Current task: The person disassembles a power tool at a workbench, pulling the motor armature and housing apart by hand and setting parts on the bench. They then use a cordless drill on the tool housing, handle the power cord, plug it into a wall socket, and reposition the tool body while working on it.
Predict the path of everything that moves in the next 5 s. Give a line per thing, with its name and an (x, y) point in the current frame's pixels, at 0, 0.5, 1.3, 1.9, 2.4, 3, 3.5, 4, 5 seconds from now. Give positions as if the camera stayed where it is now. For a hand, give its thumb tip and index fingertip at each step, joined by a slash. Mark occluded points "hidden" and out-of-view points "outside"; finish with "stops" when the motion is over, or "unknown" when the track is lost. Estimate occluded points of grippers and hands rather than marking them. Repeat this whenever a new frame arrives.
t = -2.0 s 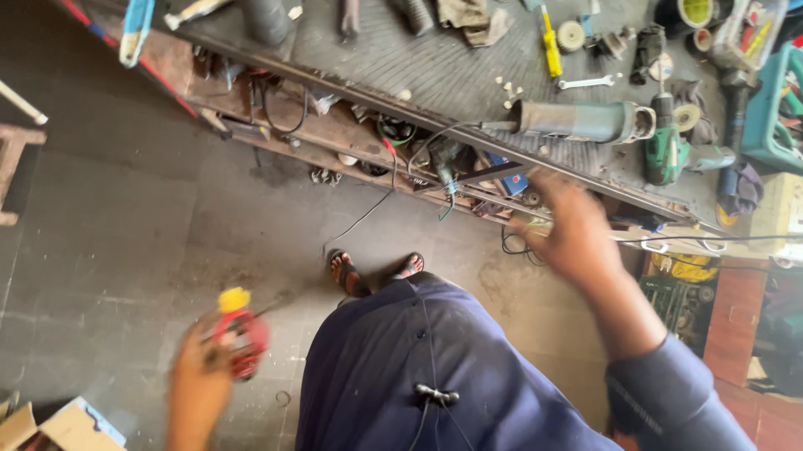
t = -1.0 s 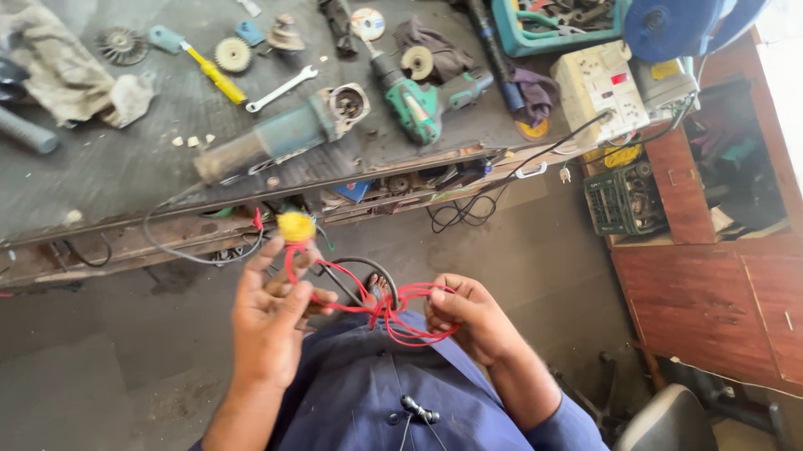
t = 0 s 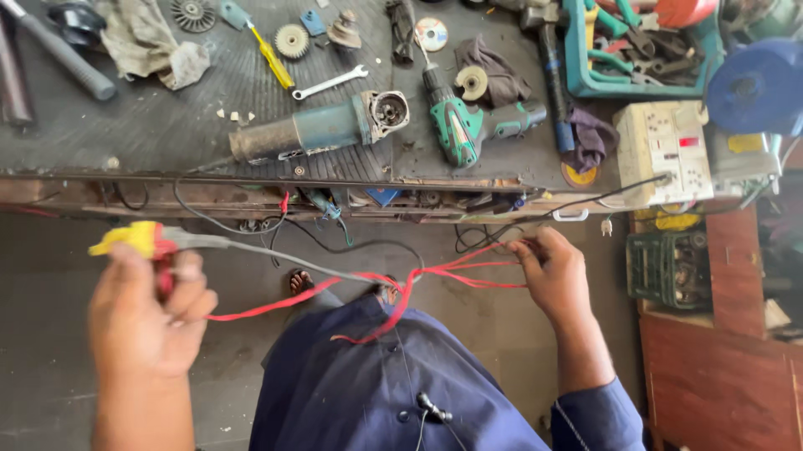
red wire with yellow plug: (358, 286) (302, 288) (171, 239) (194, 273) (242, 384) (195, 269) (323, 296) (425, 306) (388, 287)
left hand: (115, 251)/(162, 250) (162, 233)/(200, 228) (18, 187)/(31, 166) outside unknown
right hand: (510, 247)/(523, 244) (400, 291)/(386, 267) (370, 323)/(395, 322) (485, 309)/(491, 323) (617, 388)/(557, 341) (438, 360)/(436, 332) (428, 259)/(418, 273) (436, 308)/(427, 343) (411, 291)/(398, 304)

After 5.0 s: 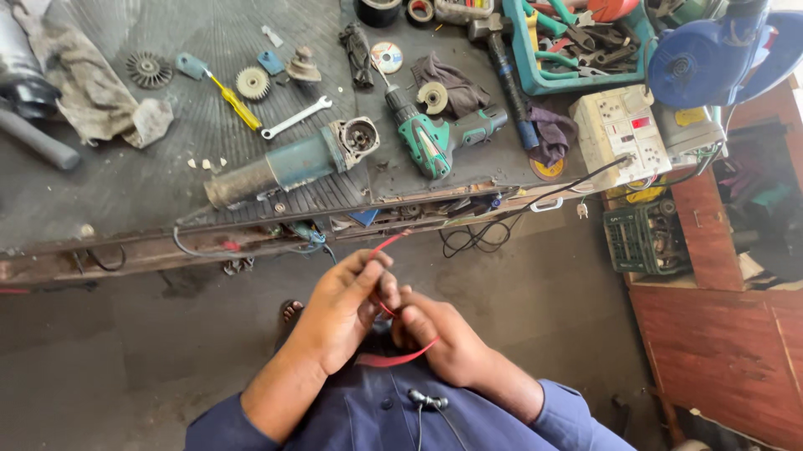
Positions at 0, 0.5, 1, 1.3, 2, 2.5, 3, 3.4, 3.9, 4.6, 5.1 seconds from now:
red wire with yellow plug: (386, 307) (354, 275) (297, 288) (318, 303) (309, 322) (281, 307) (316, 300) (316, 320) (355, 318) (390, 309) (498, 227)
left hand: (373, 263)/(389, 266) (327, 268)/(349, 268) (274, 294)/(292, 311) (293, 340)/(299, 351) (297, 321)/(310, 342) (276, 287)/(276, 281) (316, 314)/(322, 311) (307, 330)/(327, 324) (318, 362)/(306, 356) (393, 288)/(400, 283) (488, 182)/(487, 172)
right hand: (409, 307)/(399, 321) (353, 291)/(357, 273) (290, 349)/(308, 289) (307, 339)/(314, 318) (313, 321)/(311, 314) (300, 316)/(295, 319) (322, 295)/(321, 283) (301, 340)/(286, 327) (399, 268)/(378, 283) (404, 300)/(388, 317) (511, 226)/(505, 231)

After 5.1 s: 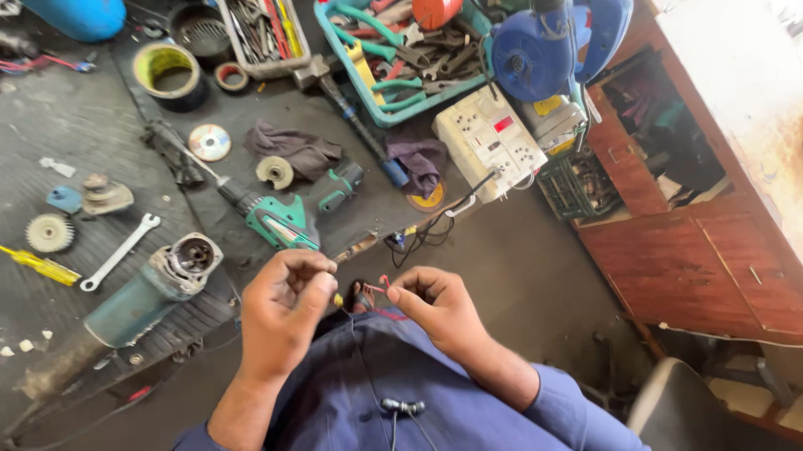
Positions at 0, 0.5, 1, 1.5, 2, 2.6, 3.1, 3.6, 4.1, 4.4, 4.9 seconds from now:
red wire with yellow plug: (379, 298) (452, 251) (512, 226) (528, 218) (519, 211) (536, 216) (481, 195) (462, 201) (460, 206) stops
left hand: (333, 279)/(331, 265) (440, 230)/(442, 235) (492, 179)/(497, 176) (527, 150)/(527, 152) (533, 156)/(528, 153) (505, 199)/(494, 173) (430, 273)/(439, 260) (280, 394)/(283, 386) (277, 405)/(285, 395) (276, 408)/(285, 397) (273, 420)/(285, 408)
right hand: (390, 294)/(389, 299) (467, 257)/(466, 257) (548, 177)/(546, 175) (560, 173)/(550, 177) (560, 169)/(548, 173) (568, 190)/(561, 190) (488, 126)/(498, 127) (483, 125)/(493, 123) (478, 122)/(487, 124) (479, 126)/(490, 129) (476, 128)/(483, 125)

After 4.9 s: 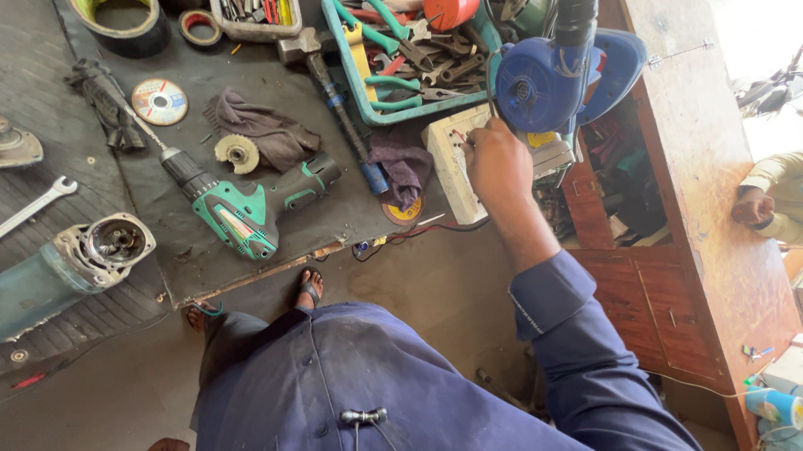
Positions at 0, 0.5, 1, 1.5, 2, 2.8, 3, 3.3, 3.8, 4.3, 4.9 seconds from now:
red wire with yellow plug: (433, 227) (433, 230) (399, 236) (405, 230) (422, 225) stops
blue-grey angle grinder body: (65, 273) (65, 273) (65, 273) (65, 273) (67, 289) (92, 288) (93, 287) (95, 286) (92, 286) stops
left hand: (192, 421)/(209, 407) (182, 429)/(206, 413) outside outside outside outside outside outside outside outside outside
right hand: (466, 149)/(473, 147) (464, 137)/(456, 131) (458, 126)/(461, 120) (445, 122)/(453, 115) (445, 127)/(446, 121) (450, 128)/(452, 125) stops

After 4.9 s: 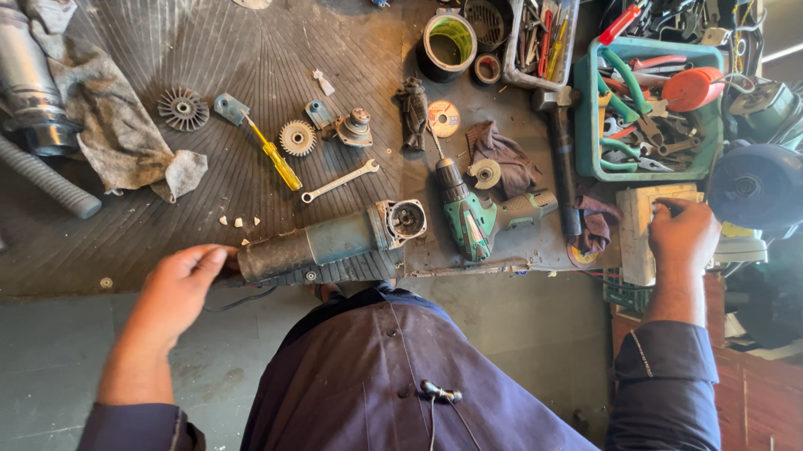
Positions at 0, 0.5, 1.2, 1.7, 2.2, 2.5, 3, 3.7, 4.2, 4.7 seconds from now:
left hand: (229, 255)/(235, 252) (237, 260)/(237, 253) (248, 259)/(243, 259) stops

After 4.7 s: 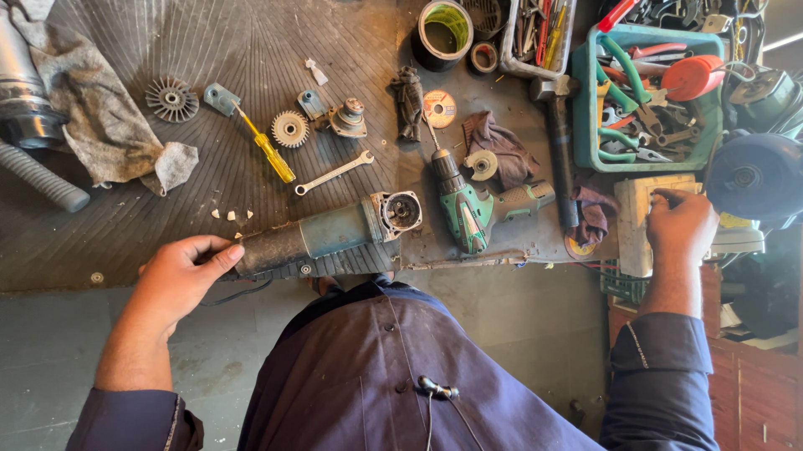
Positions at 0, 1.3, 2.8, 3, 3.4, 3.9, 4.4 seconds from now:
red wire with yellow plug: (595, 263) (597, 265) (603, 269) (611, 275) (649, 293) (620, 290) (617, 287)
blue-grey angle grinder body: (330, 233) (329, 231) (337, 231) (348, 228) (356, 222) (340, 218) (348, 219)
left hand: (241, 252)/(235, 252) (239, 250)/(235, 252) (364, 252)/(350, 210) (362, 250)/(348, 219) (350, 255)/(335, 227) (338, 244)/(322, 223) (347, 242)/(333, 208)
right hand: (655, 194)/(657, 185) (653, 193)/(660, 188) (653, 195)/(661, 191) (660, 198)/(669, 195) (722, 271)/(729, 262) (688, 272)/(693, 265) (682, 272)/(685, 264)

